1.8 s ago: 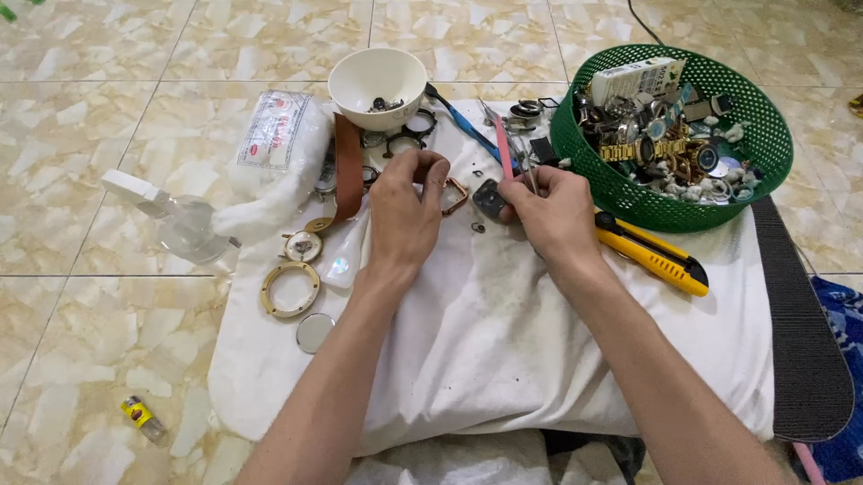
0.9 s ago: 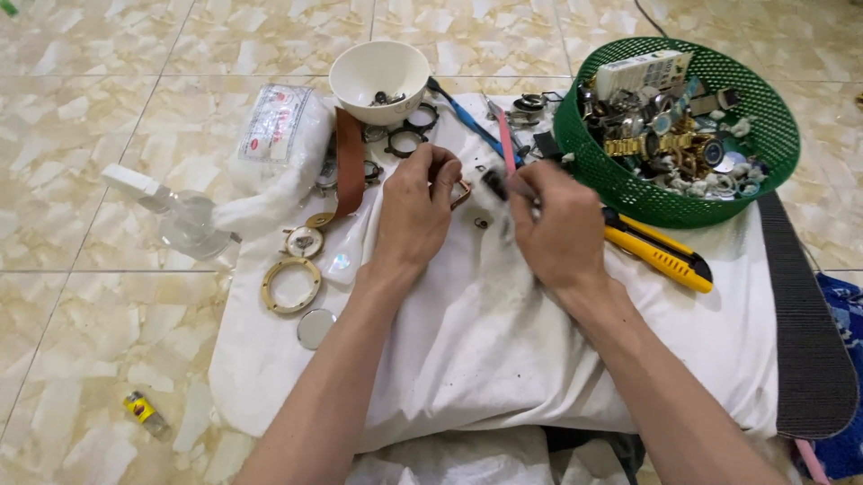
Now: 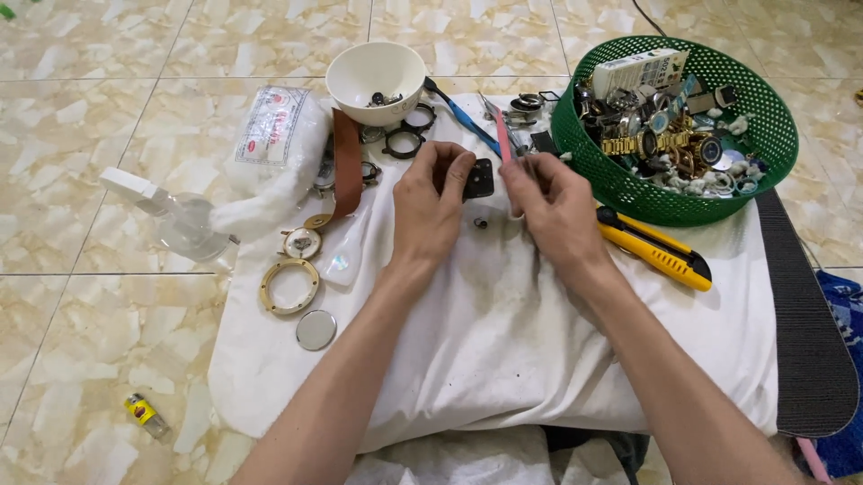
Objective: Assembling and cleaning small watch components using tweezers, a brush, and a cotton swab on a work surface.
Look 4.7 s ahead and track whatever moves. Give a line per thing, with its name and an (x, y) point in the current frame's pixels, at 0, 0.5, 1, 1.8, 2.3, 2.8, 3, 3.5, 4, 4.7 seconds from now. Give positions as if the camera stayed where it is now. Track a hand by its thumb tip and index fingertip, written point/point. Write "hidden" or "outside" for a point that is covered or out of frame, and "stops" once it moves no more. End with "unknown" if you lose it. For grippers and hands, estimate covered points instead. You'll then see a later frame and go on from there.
black square watch dial with movement: (477, 178) (482, 193) (491, 219) (504, 216) (498, 214) stops
curved metal tweezers: (527, 170) (511, 176) (513, 185) (521, 177) (519, 184) (522, 184) (521, 182) (519, 185) stops
left hand: (468, 151)/(468, 161) (478, 167)/(475, 175) (489, 173)/(483, 185) (492, 178)/(498, 184) (487, 183)/(490, 188) (491, 187)/(494, 186) (489, 186)/(492, 189) (489, 186)/(495, 194) stops
right hand: (503, 170)/(501, 187) (511, 186)/(504, 178) (496, 196)/(499, 183) (498, 185)/(494, 174) (494, 189)/(489, 182) (500, 191)/(493, 183) (497, 194)/(494, 182) (500, 190)/(494, 183) (498, 196)/(494, 187) (495, 198)/(494, 187)

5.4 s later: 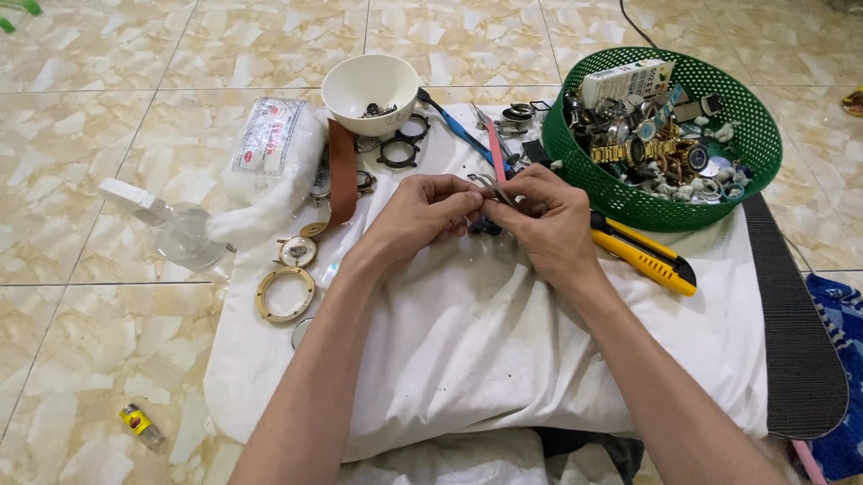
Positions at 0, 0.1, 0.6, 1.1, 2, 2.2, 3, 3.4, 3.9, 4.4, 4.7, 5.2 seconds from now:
black square watch dial with movement: (485, 222) (485, 222) (483, 221) (487, 223) (487, 223) (488, 216) (484, 215) (499, 207) (508, 187) (506, 194) (503, 198) (496, 200)
curved metal tweezers: (502, 194) (502, 194) (503, 198) (507, 196) (505, 198) (515, 188) (515, 198) (534, 185) (544, 169) (550, 171) (539, 170) (534, 169)
left hand: (481, 199)/(482, 203) (480, 200)/(482, 203) (478, 206)/(481, 205) (482, 208)/(487, 206) (483, 212)/(489, 209) (471, 196)/(477, 194) (441, 204)/(454, 186) (406, 167)/(422, 158) (409, 157)/(418, 149) (358, 131)/(376, 145) (497, 230)/(504, 214) (504, 241)/(507, 233)
right hand: (486, 203)/(486, 192) (484, 203)/(486, 192) (489, 209)/(485, 200) (494, 211)/(488, 200) (501, 211)/(495, 197) (507, 208)/(499, 195) (496, 215)/(494, 191) (513, 202)/(511, 182) (521, 185)/(529, 171) (523, 182)/(531, 173) (515, 189)/(520, 181) (519, 180)/(515, 179)

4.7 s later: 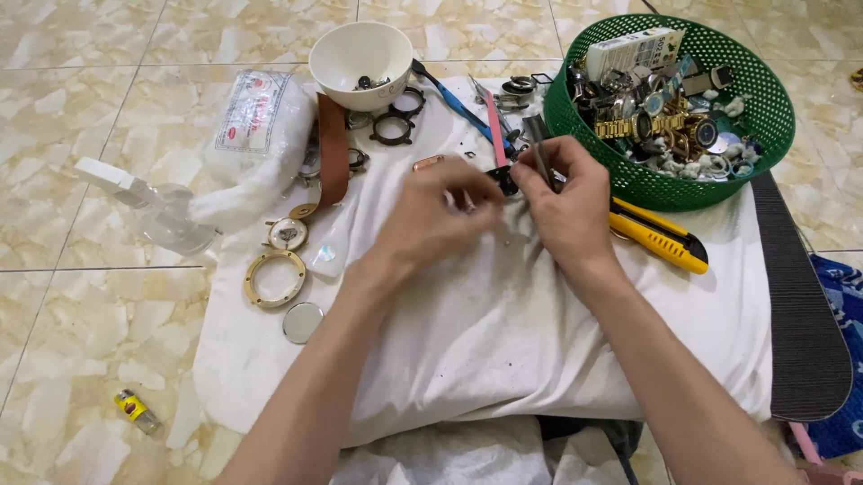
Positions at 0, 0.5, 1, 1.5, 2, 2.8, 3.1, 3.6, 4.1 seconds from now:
curved metal tweezers: (541, 151) (536, 150) (506, 160) (510, 167) (515, 171) (519, 148) (530, 170) (512, 188) (507, 193)
left hand: (497, 214)/(504, 197) (504, 226)/(507, 218) (473, 145)/(477, 136) (469, 145)/(468, 137) (471, 147)/(470, 137) (482, 159)/(482, 149) (495, 181)/(487, 165) (477, 184)/(475, 174) (486, 183)/(469, 178)
right hand: (516, 172)/(522, 163) (520, 162)/(516, 160) (507, 165)/(501, 154) (507, 175)/(501, 156) (509, 169)/(501, 152) (519, 173)/(511, 158) (505, 186)/(500, 156) (485, 187)/(482, 174) (485, 186)/(482, 177)

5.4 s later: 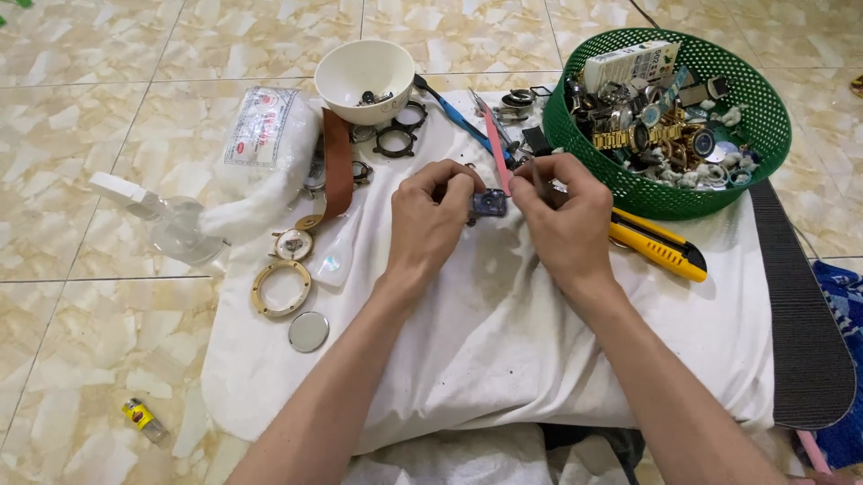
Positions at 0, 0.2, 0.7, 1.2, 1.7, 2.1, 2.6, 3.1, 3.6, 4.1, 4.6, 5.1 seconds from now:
curved metal tweezers: (538, 182) (549, 171) (533, 166) (536, 166) (547, 161) (552, 161) (528, 170) (533, 163) (532, 167) (535, 167) (561, 175) (543, 172)
left hand: (467, 188)/(481, 192) (475, 192)/(489, 184) (493, 192)/(495, 179) (491, 190)/(497, 178) (490, 186)/(499, 180) (479, 181)/(482, 173) (488, 191)/(496, 178) (488, 202)/(499, 185) (485, 201)/(499, 189) (489, 201)/(497, 190) (479, 185)/(483, 173) (478, 189)/(482, 181)
right hand: (518, 186)/(518, 180) (521, 188)/(520, 178) (504, 190)/(503, 184) (504, 190)/(503, 190) (501, 190)/(504, 191) (506, 197)/(506, 186) (508, 196)/(498, 187) (499, 189)/(499, 188) (498, 197)/(497, 198) (499, 201)/(499, 198) (529, 197)/(525, 189) (519, 202)/(515, 196)

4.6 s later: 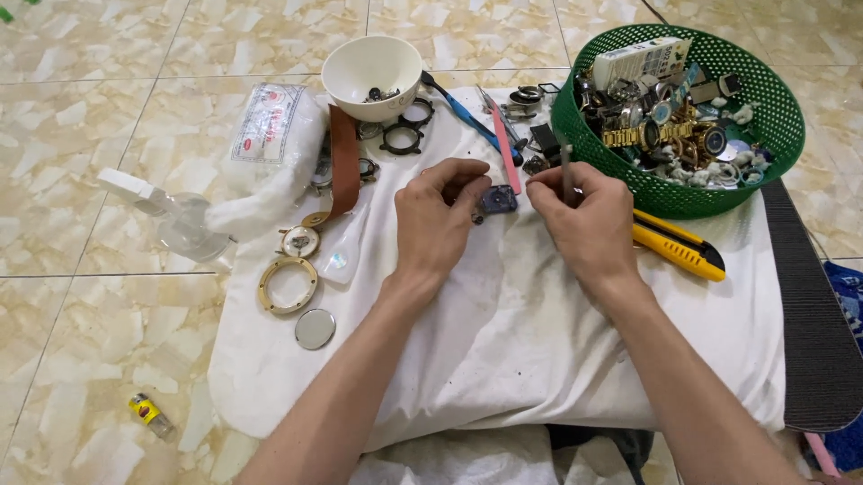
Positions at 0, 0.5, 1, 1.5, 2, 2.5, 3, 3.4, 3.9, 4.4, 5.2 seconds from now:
curved metal tweezers: (566, 174) (548, 170) (546, 171) (538, 175) (550, 160) (529, 174) (522, 182) (526, 179) stops
left hand: (484, 183)/(488, 171) (482, 187)/(486, 179) (476, 192)/(486, 177) (496, 198)/(507, 185) (480, 185)/(486, 173) (471, 188)/(483, 177) (470, 188)/(481, 177) (491, 198)/(502, 179) (490, 193)/(510, 182) (463, 171)/(464, 163) (457, 176)/(466, 164)
right hand: (534, 195)/(530, 187) (524, 201)/(520, 194) (526, 201)/(520, 194) (514, 198)/(511, 196) (522, 191)/(519, 186) (510, 191)/(505, 183) (509, 191)/(503, 184) (515, 189)/(509, 181) (513, 191)/(508, 191) stops

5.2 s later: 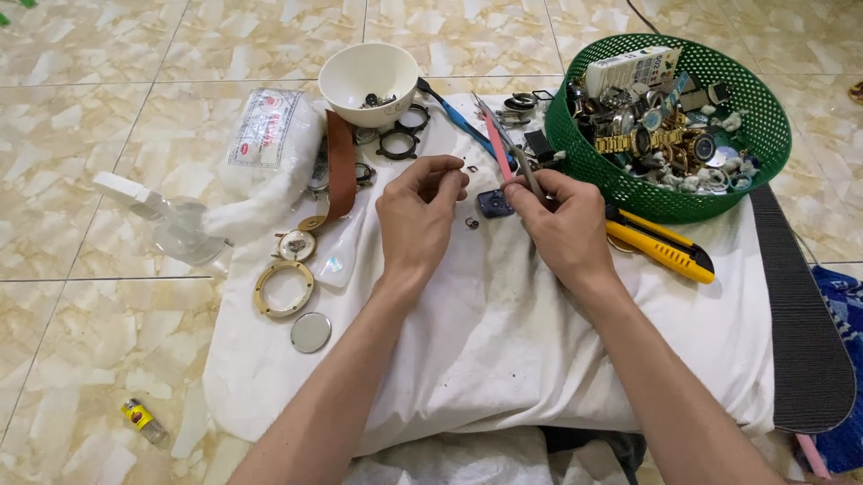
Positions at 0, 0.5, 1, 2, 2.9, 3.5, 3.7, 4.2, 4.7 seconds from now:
left hand: (455, 177)/(464, 166) (456, 183)/(466, 171) (454, 177)/(464, 171) (428, 156)/(430, 140) (434, 164)/(443, 155) (409, 99)/(410, 91) (370, 90)/(378, 76) (386, 111)/(382, 100) (453, 186)/(439, 143)
right hand: (515, 193)/(507, 192) (514, 195)/(507, 193) (516, 197)/(509, 194) (513, 195)/(505, 185) (512, 195)/(504, 185) (511, 191)/(501, 188) (512, 189)/(502, 187) (513, 190)/(505, 188) (524, 189)/(515, 175)

